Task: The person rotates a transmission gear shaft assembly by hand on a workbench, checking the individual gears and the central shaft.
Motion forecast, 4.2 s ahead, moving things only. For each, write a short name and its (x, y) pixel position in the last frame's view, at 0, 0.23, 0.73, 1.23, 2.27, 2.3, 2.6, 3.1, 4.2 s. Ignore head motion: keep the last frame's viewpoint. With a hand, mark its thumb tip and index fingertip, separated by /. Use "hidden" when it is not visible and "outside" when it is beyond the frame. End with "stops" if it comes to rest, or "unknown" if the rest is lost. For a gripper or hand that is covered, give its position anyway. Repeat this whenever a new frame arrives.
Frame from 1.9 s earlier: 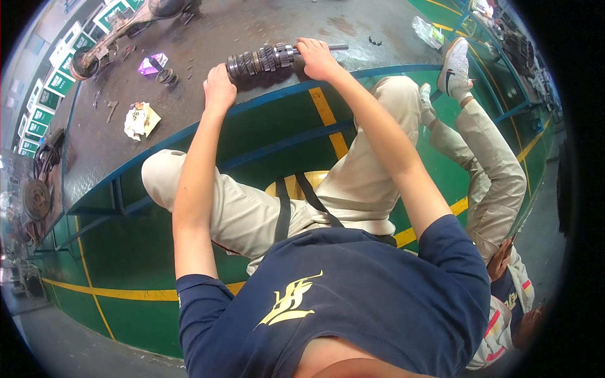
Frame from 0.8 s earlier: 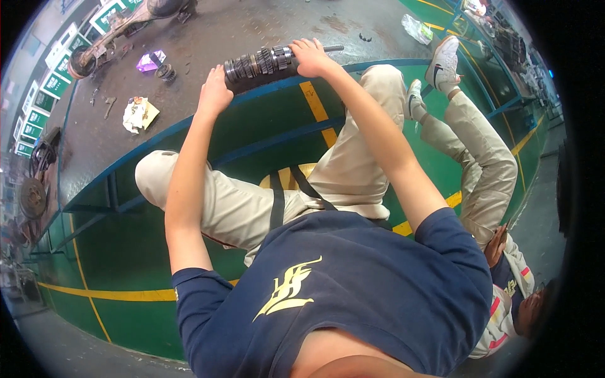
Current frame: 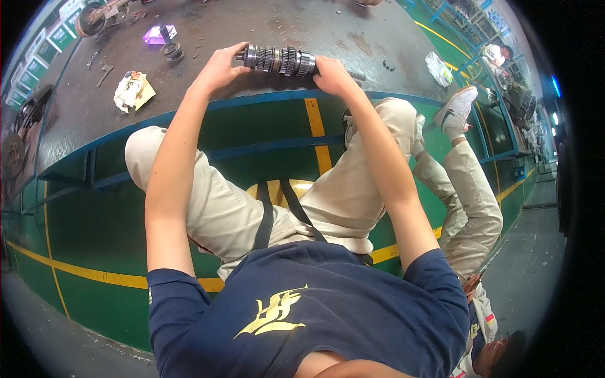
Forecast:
round metal bearing ring: (249, 56) (248, 62) (248, 61) (250, 59) (233, 58) (233, 58) (230, 57) (223, 58) (215, 60)
left hand: (246, 67)/(246, 40) (249, 73)/(248, 47) (247, 75)/(247, 44) (259, 70)/(252, 45) (234, 66)/(240, 43) (233, 66)/(239, 44) (229, 63)/(232, 44) (228, 66)/(221, 49) (236, 73)/(237, 42)
right hand: (318, 76)/(315, 65) (315, 73)/(313, 54) (317, 75)/(315, 52) (320, 76)/(316, 55) (320, 77)/(318, 59) (320, 77)/(318, 58) (320, 77)/(318, 58) (318, 76)/(317, 56) (313, 69)/(325, 46)

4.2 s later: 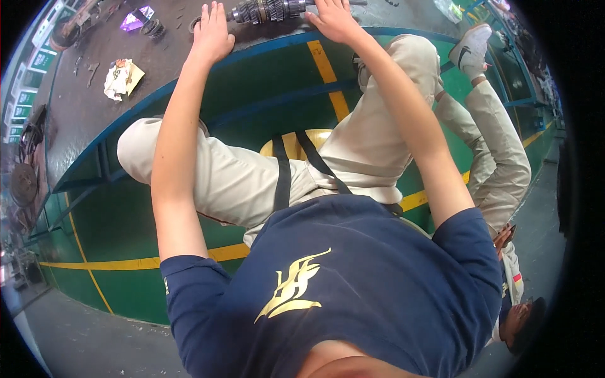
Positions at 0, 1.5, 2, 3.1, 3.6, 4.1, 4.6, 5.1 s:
left hand: (225, 32)/(219, 2) (232, 34)/outside (232, 40)/(229, 7) (240, 32)/outside (245, 41)/(227, 5) (233, 35)/(228, 10) (231, 32)/(229, 2) (247, 46)/(227, 11)
right hand: (309, 12)/outside (324, 22)/outside (313, 24)/outside (320, 15)/outside (313, 17)/outside (316, 15)/(306, 5) (315, 20)/outside (322, 25)/outside

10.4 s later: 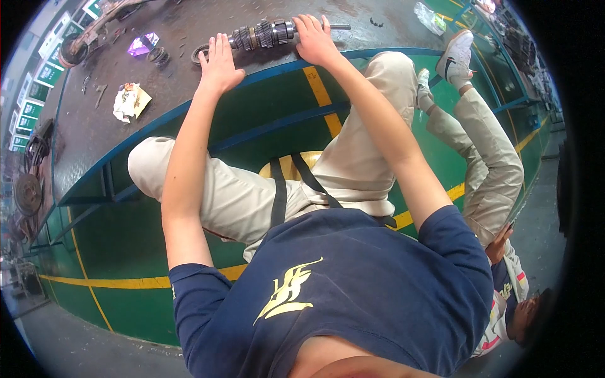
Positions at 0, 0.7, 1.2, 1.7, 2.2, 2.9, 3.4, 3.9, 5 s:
right hand: (300, 36)/(296, 17) (308, 45)/(300, 30) (307, 43)/(298, 20) (310, 43)/(300, 30) (308, 38)/(297, 13) (311, 39)/(300, 29) (305, 39)/(298, 14) (302, 41)/(298, 14) (299, 41)/(301, 26)

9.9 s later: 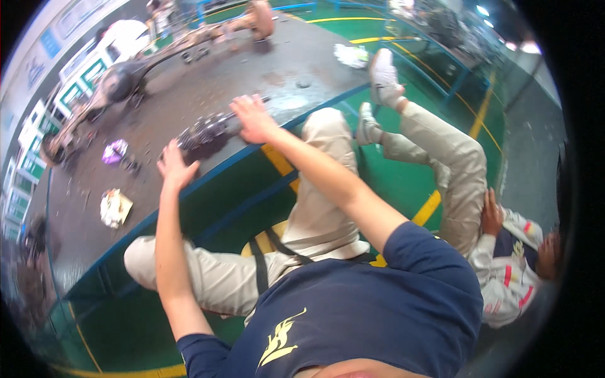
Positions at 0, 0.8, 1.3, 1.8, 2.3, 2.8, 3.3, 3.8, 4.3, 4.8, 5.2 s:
left hand: (196, 164)/(175, 139) (186, 164)/(171, 142) (188, 163)/(170, 139) (190, 163)/(171, 141) (192, 167)/(172, 141) (192, 166)/(172, 146) (186, 162)/(169, 135) (177, 150)/(167, 127) (180, 155)/(168, 135) (180, 159)/(168, 139) (179, 160)/(168, 140)
right hand: (244, 128)/(234, 104) (242, 130)/(238, 117) (241, 127)/(236, 106) (239, 128)/(235, 103) (239, 130)/(236, 108) (241, 130)/(238, 115) (235, 129)/(235, 106) (237, 131)/(237, 108) (235, 130)/(235, 109) (235, 132)/(236, 113) (236, 136)/(224, 117)

